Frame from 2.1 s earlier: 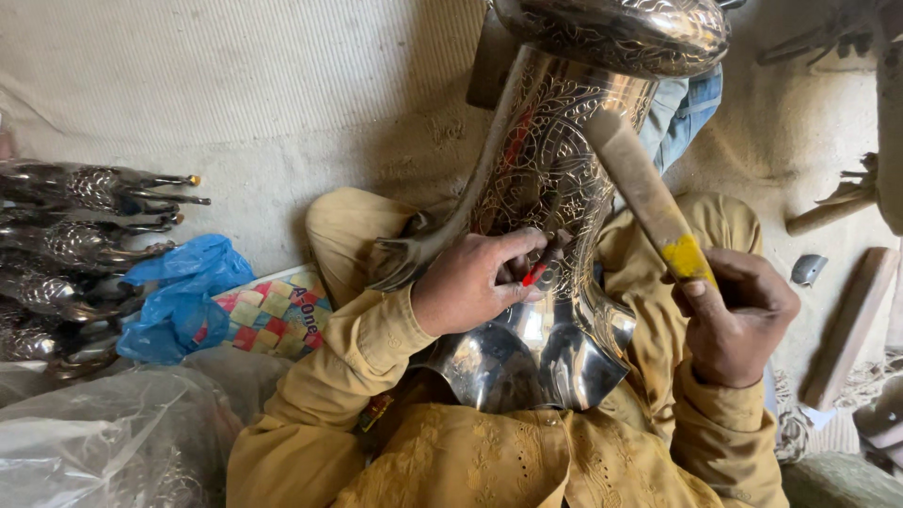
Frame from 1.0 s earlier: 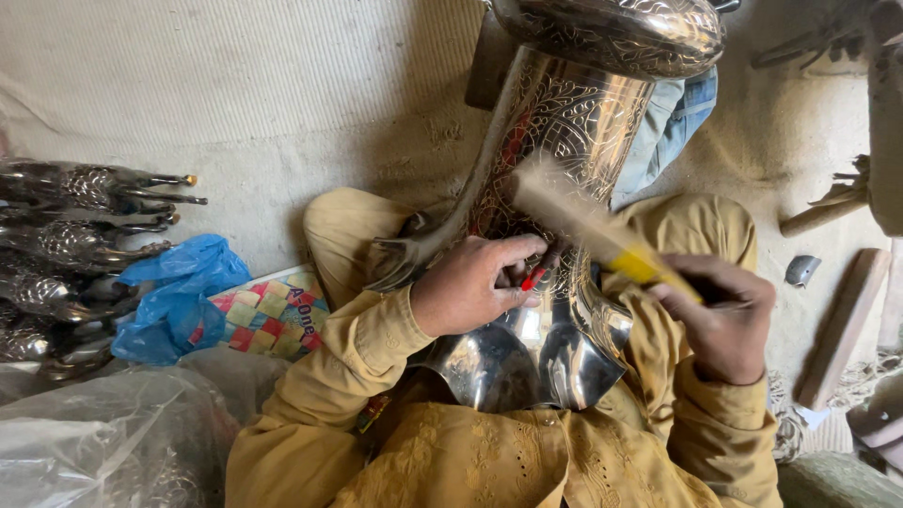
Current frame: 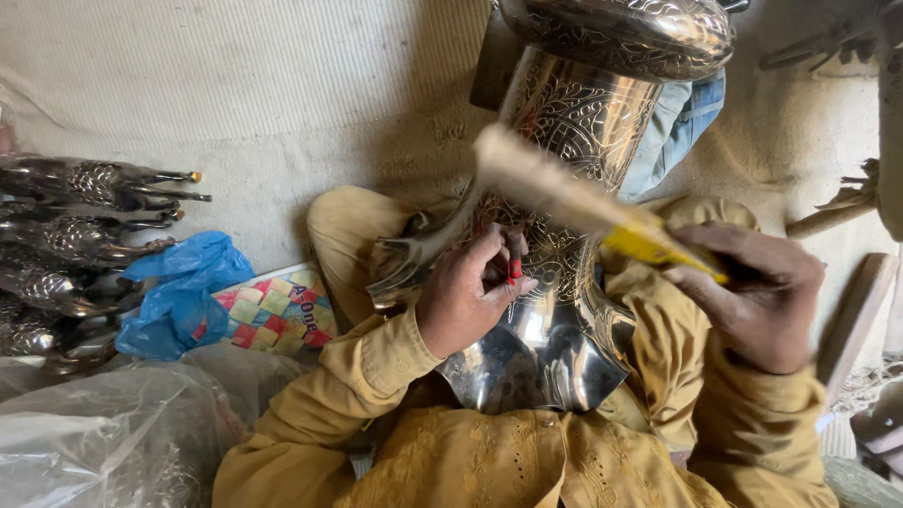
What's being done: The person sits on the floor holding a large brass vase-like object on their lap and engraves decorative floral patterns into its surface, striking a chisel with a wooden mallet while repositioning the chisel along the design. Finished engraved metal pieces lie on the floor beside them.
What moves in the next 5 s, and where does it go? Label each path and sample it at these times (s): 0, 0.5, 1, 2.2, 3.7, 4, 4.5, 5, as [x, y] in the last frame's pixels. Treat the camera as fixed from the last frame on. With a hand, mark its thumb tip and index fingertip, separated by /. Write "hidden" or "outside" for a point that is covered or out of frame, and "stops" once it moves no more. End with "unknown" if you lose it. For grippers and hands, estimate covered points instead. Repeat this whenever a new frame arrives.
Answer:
small chisel with red band: [515, 265] [515, 265] [518, 269] [521, 274] [526, 278] [528, 282] [508, 257] [526, 264]
wooden mallet stick with yellow tape: [593, 209] [576, 219] [582, 189] [576, 220] [589, 216] [594, 214] [609, 204] [636, 213]
left hand: [531, 286]/[520, 253] [533, 285]/[518, 253] [534, 288]/[521, 257] [538, 294]/[530, 258] [538, 302]/[542, 256] [541, 308]/[548, 255] [523, 284]/[522, 239] [531, 292]/[541, 235]
right hand: [662, 267]/[674, 232] [665, 257]/[670, 232] [666, 237]/[676, 216] [662, 250]/[671, 228] [676, 251]/[682, 235] [670, 265]/[674, 252] [668, 259]/[677, 242] [699, 270]/[707, 256]

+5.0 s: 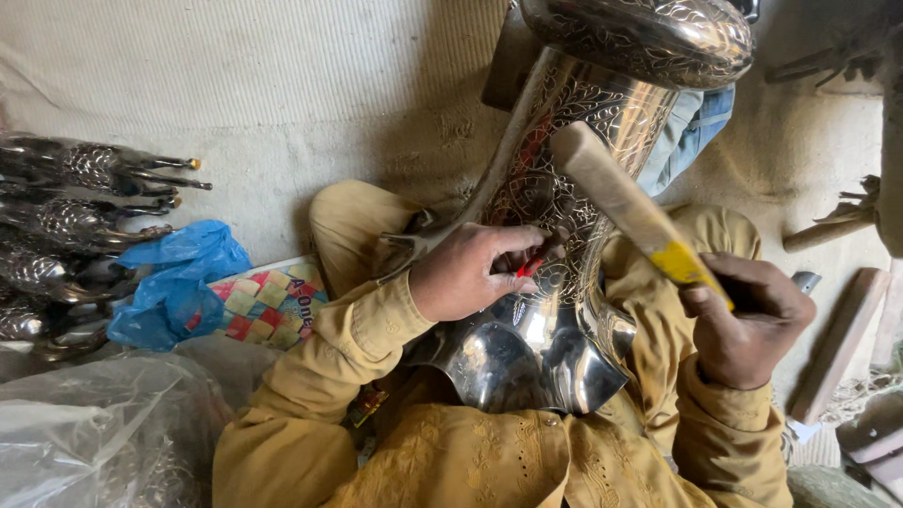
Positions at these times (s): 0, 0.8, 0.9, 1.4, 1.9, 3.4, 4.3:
small chisel with red band: [531, 265] [525, 261] [517, 259] [512, 257] [512, 262] [541, 276] [558, 282]
wooden mallet stick with yellow tape: [642, 219] [608, 224] [629, 215] [598, 185] [571, 199] [645, 201] [664, 234]
left hand: [535, 294]/[547, 237] [534, 287]/[544, 235] [531, 288]/[534, 233] [530, 283]/[521, 237] [527, 286]/[518, 248] [547, 297]/[551, 249] [561, 306]/[579, 257]
right hand: [703, 278]/[711, 264] [661, 278]/[674, 269] [680, 275]/[690, 268] [689, 223]/[694, 218] [652, 241]/[654, 228] [678, 278]/[672, 238] [695, 281]/[686, 261]

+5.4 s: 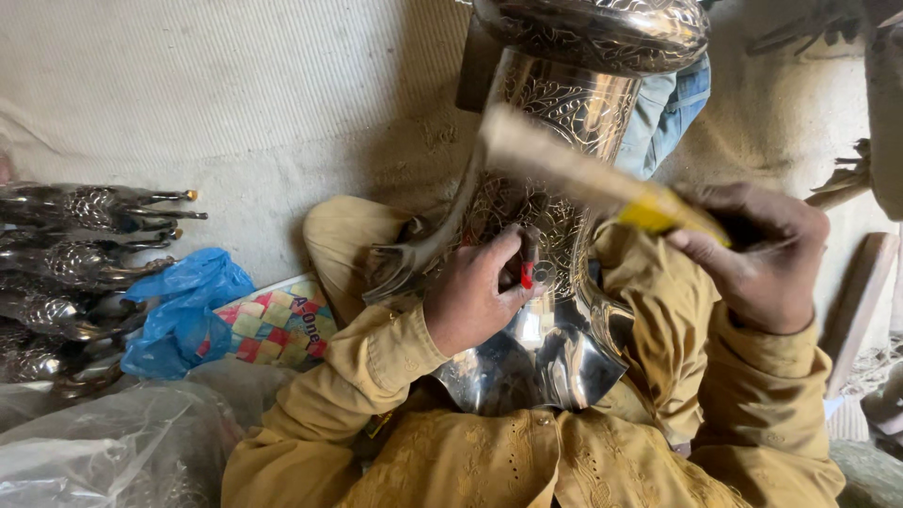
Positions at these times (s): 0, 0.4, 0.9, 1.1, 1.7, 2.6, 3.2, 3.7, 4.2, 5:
large engraved brass vase: [545, 183] [545, 183] [545, 183] [545, 183] [545, 183] [545, 183] [539, 186] [534, 204] stops
small chisel with red band: [529, 274] [529, 278] [538, 275] [539, 276] [539, 277] [411, 323] [319, 269] [330, 244] [493, 387] [323, 213]
wooden mallet stick with yellow tape: [600, 183] [568, 216] [612, 171] [594, 227] [629, 170] hidden hidden hidden hidden [729, 350]
left hand: [541, 289]/[526, 259] [541, 290]/[524, 264] [548, 296]/[552, 238] [549, 295]/[552, 242] [550, 300]/[545, 247] [435, 303]/[411, 301] [340, 245]/[322, 242] [345, 222]/[329, 205] [516, 405]/[502, 398] [337, 178]/[321, 159]
right hand: [668, 245]/[677, 211] [651, 243]/[659, 213] [672, 227]/[683, 198] [669, 255]/[679, 220] [669, 252]/[667, 226] [758, 271]/[770, 263] [612, 136]/[579, 125] [656, 127]/[592, 108] [604, 113]/[555, 96] [639, 142]/[593, 123]

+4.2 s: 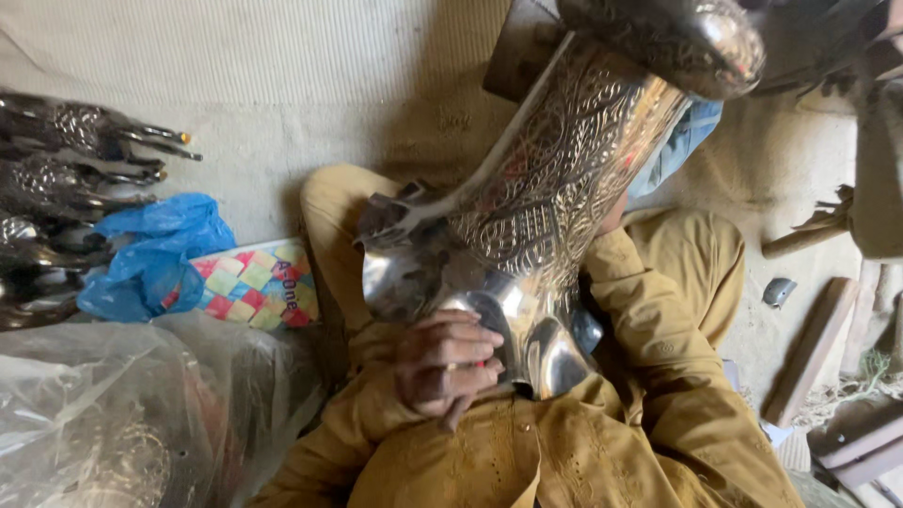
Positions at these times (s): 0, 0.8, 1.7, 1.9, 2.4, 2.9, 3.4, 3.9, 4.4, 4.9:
large engraved brass vase: [562, 181] [558, 177] [568, 163] stops
small chisel with red band: [477, 365] [328, 169] [397, 224] [443, 206] [494, 223] [516, 236] [515, 240] [510, 240] [509, 246] [511, 253]
wooden mallet stick with yellow tape: hidden [706, 359] hidden hidden [791, 267] [680, 196] [592, 213] [635, 183] [579, 214] [605, 219]
left hand: [498, 386]/[486, 377] [348, 136]/[335, 113] [421, 237]/[404, 223] [461, 228]/[454, 200] [501, 256]/[510, 217] [511, 273]/[549, 224] [512, 272]/[538, 232] [511, 274]/[530, 227] [509, 280]/[532, 240] [502, 289]/[533, 252]
right hand: [618, 118]/[573, 94] [650, 147]/[605, 127] [754, 248]/[772, 245] [724, 289]/[734, 295] [736, 282]/[762, 286] [637, 255]/[649, 236] [620, 252]/[633, 244] [612, 249]/[619, 233] [606, 261]/[609, 243] [603, 265]/[611, 251]

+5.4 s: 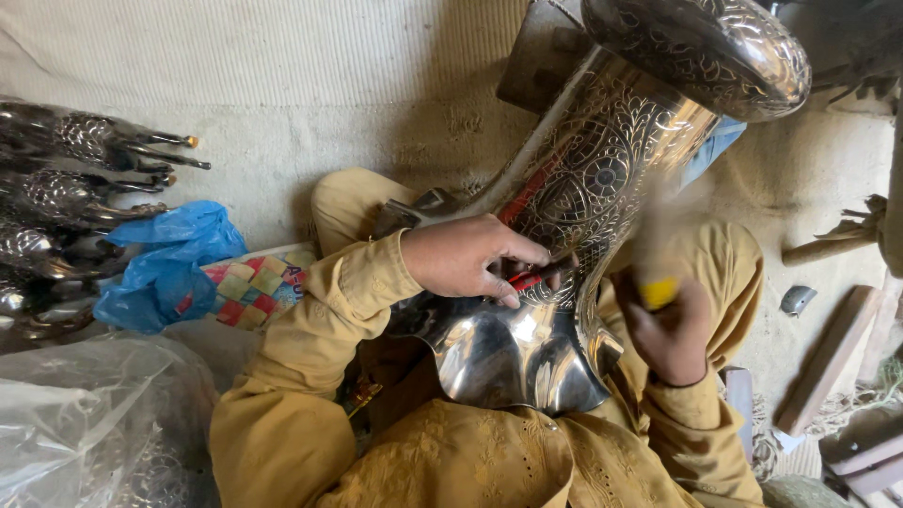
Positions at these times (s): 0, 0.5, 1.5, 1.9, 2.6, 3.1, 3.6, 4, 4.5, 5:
small chisel with red band: [531, 278] [536, 256] [534, 261] [534, 264] [534, 266] [533, 266] [530, 267] [528, 266] [526, 270] [505, 239]
wooden mallet stick with yellow tape: [657, 247] [647, 227] [646, 245] [693, 238] [621, 250] [609, 242] [635, 249] [613, 241] [675, 229] [631, 208]
left hand: [513, 315]/[555, 276] [527, 294]/[573, 238] [521, 295]/[557, 244] [521, 298]/[562, 248] [524, 301]/[556, 246] [522, 299]/[555, 245] [519, 301]/[551, 242] [515, 301]/[546, 242] [514, 304]/[548, 245] [519, 270]/[522, 220]
right hand: [612, 289]/[628, 276] [626, 276]/[641, 261] [621, 279]/[630, 266] [617, 282]/[624, 272] [618, 280]/[630, 276] [620, 278]/[629, 271] [624, 278]/[633, 269] [618, 279]/[629, 266] [617, 284]/[624, 271] [624, 290]/[653, 250]

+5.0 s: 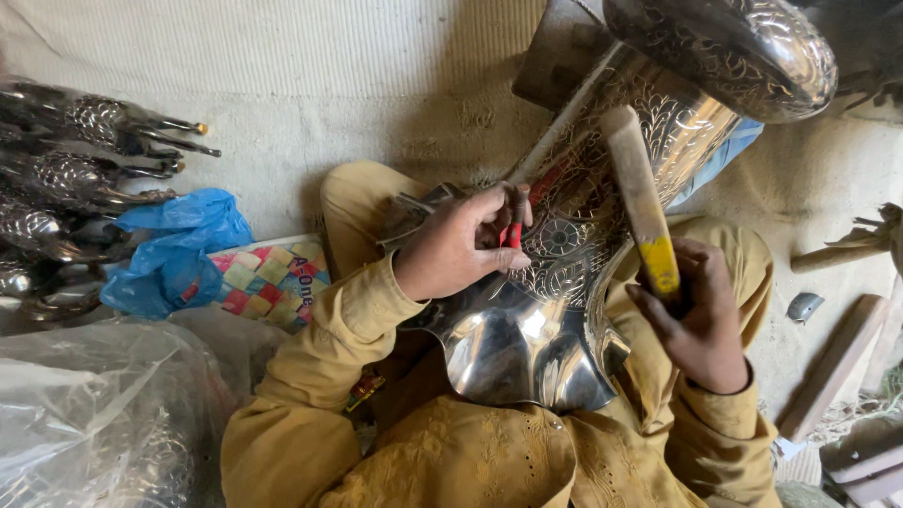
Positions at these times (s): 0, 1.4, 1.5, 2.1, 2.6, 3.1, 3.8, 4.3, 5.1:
wooden mallet stick with yellow tape: [642, 209] [598, 151] [575, 192] [592, 150] [578, 191] [595, 175] [623, 131] [571, 196] [575, 202]
left hand: [528, 268]/[532, 218] [530, 267]/[532, 230] [531, 272]/[535, 229] [533, 275]/[538, 231] stops
right hand: [632, 291]/[662, 252] [692, 205]/[692, 202] [679, 211]/[680, 209] [671, 223]/[673, 217] [685, 217]/[686, 217] [698, 215]/[695, 217] [694, 212]/[691, 217] [675, 225]/[676, 226] [669, 236]/[674, 238]

